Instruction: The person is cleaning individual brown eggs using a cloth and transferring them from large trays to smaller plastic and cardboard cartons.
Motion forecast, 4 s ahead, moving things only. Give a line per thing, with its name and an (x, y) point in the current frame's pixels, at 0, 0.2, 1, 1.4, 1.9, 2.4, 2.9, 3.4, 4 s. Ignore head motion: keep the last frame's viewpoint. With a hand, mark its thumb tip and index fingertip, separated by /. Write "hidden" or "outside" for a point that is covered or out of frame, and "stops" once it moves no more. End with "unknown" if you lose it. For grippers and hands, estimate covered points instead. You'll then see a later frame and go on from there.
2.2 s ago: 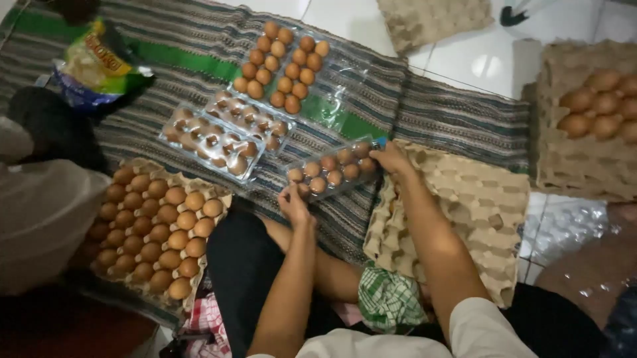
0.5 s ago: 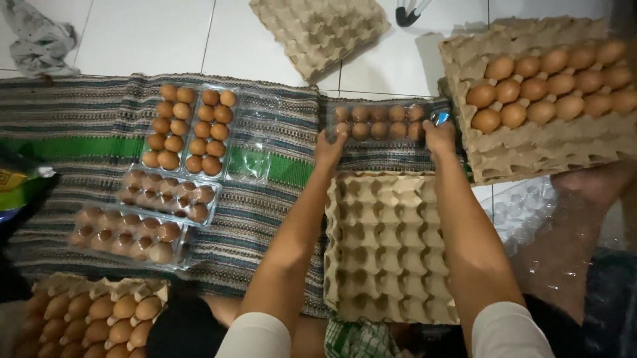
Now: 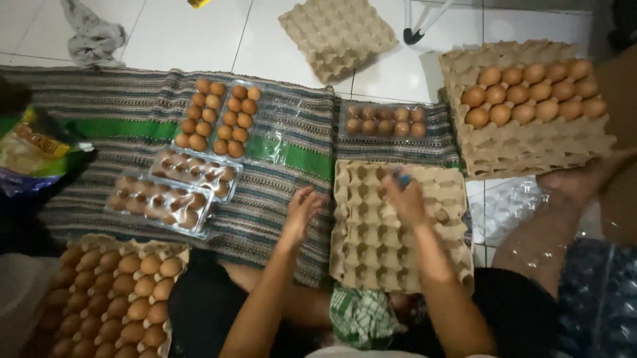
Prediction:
small blue stapler: (402, 180) (332, 230) (212, 270) (210, 281) hidden hidden hidden hidden hidden
empty clear plastic egg carton: (520, 221) (520, 221) (520, 221) (520, 221) (520, 221) (574, 208) (506, 236) (304, 195) (301, 178)
left hand: (315, 193)/(311, 188) (290, 228)/(287, 220) (206, 275)/(209, 262) (216, 291)/(215, 286) (229, 266)/(221, 251) (288, 243)/(278, 236) (331, 264)/(325, 233) (262, 208)/(243, 199) (265, 196)/(264, 174)
right hand: (386, 179)/(387, 186) (323, 234)/(325, 219) (214, 290)/(199, 264) (244, 303)/(227, 292) (525, 253)/(530, 241) (578, 245)/(592, 236) (519, 266)/(540, 244) (338, 209)/(345, 197) (331, 207)/(346, 183)

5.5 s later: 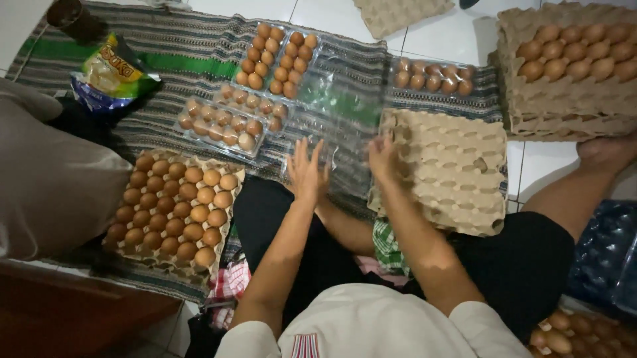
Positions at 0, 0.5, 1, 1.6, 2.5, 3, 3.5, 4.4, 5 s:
empty clear plastic egg carton: (330, 151) (327, 157) (333, 157) (318, 159) stops
empty cardboard egg tray: (443, 171) (443, 171) (443, 171) (443, 171) (457, 172) (488, 171) (471, 121) outside (387, 44)
left hand: (327, 160)/(320, 140) (328, 203)/(321, 172) (320, 201)/(322, 164) (375, 187)/(369, 172) (403, 185)/(394, 173) (402, 184)/(401, 168) (383, 157)/(377, 145) (278, 113)/(282, 106) (277, 110)/(283, 104)
right hand: (371, 143)/(374, 141) (354, 165)/(379, 153) (351, 190)/(361, 166) (507, 197)/(528, 186) (492, 202)/(500, 197) (570, 207)/(553, 197) (487, 187)/(483, 181) (439, 7)/(446, 13) (458, 42)/(461, 50)

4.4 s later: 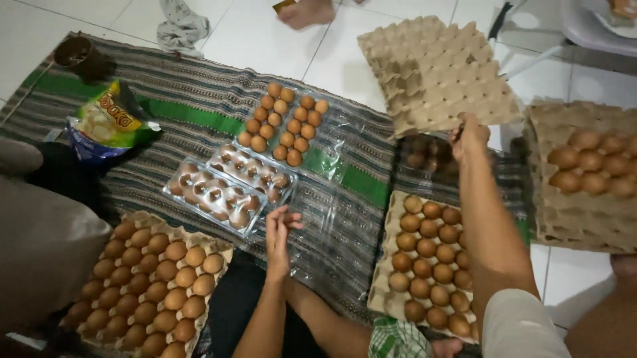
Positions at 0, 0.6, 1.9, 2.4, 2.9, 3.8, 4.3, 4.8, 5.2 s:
empty cardboard egg tray: (438, 78) (413, 219) (413, 219) (413, 219) (413, 219) (413, 219) hidden hidden hidden
green and white checked cloth: (398, 340) (398, 340) (400, 355) outside outside (386, 309) (383, 298) (381, 299) (389, 309)
brown egg: (414, 311) (414, 311) (414, 311) (406, 309) (410, 317) (371, 327) (373, 323) (372, 322) (377, 325)
left hand: (280, 220)/(286, 206) (280, 214)/(287, 202) (389, 323)/(394, 308) (412, 320)/(410, 321) (415, 335)/(417, 326) (374, 331)/(376, 322) (372, 327)/(377, 317) (371, 328)/(377, 317) (374, 332)/(381, 318)
right hand: (460, 114)/(467, 119) (477, 151)/(479, 156) outside outside outside (380, 350)/(397, 333) (384, 329)/(393, 322) (384, 338)/(388, 332) (391, 326)/(401, 312)

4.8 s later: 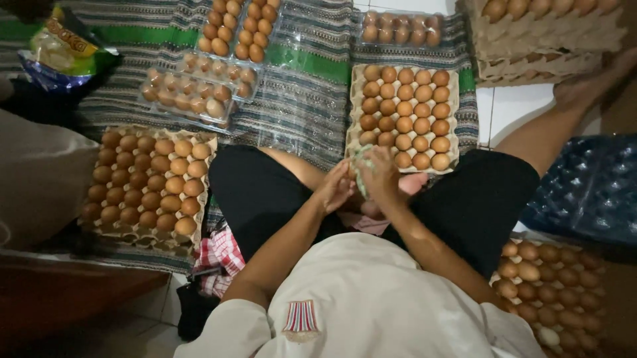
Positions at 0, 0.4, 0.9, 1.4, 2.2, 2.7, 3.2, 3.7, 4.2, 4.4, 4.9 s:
green and white checked cloth: (362, 167) (371, 177) (361, 168) (355, 166) (370, 171) (369, 166) (355, 166) (348, 166) (355, 162) (350, 167) (345, 168)
right hand: (359, 165)/(361, 158) (364, 155)/(373, 149) (356, 167)/(362, 157) (345, 174)/(347, 165) (358, 149)/(367, 141) (361, 157)/(369, 148) (346, 174)/(347, 165) (343, 181)/(341, 172) (350, 165)/(355, 156) (346, 180)/(343, 168) (342, 180)/(337, 175)

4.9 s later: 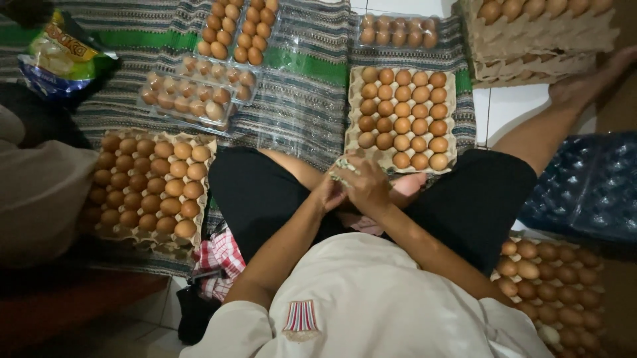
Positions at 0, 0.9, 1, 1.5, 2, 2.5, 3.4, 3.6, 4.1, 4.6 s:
green and white checked cloth: (344, 166) (364, 163) (362, 160) (370, 156) (348, 161) (346, 161) (365, 162) (358, 154) (373, 159) (351, 158)
right hand: (341, 178)/(336, 173) (356, 148)/(363, 145) (355, 151)/(363, 147) (364, 148)/(371, 143) (338, 172)/(340, 169) (334, 173)/(340, 170) (355, 145)/(357, 147) (349, 157)/(352, 153) (364, 143)/(367, 141) (342, 168)/(345, 163)

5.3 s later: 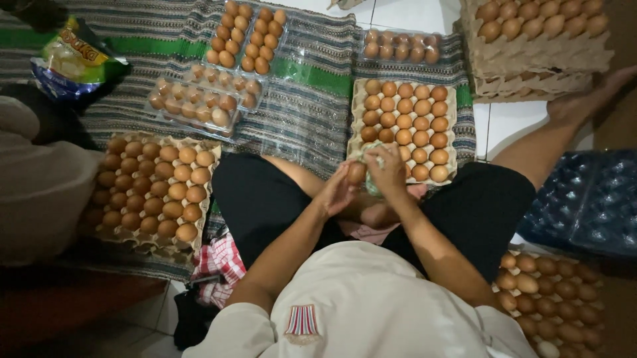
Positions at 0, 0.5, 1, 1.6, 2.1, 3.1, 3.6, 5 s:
green and white checked cloth: (372, 167) (351, 168) (345, 171) (350, 167) (358, 161) (360, 164) (356, 164) (375, 166)
right hand: (364, 158)/(367, 155) (340, 175)/(343, 170) (335, 181)/(338, 178) (340, 176)/(344, 174) (345, 171)/(348, 168) (349, 170)/(352, 167) (346, 173)/(350, 171) (371, 149)/(373, 146)

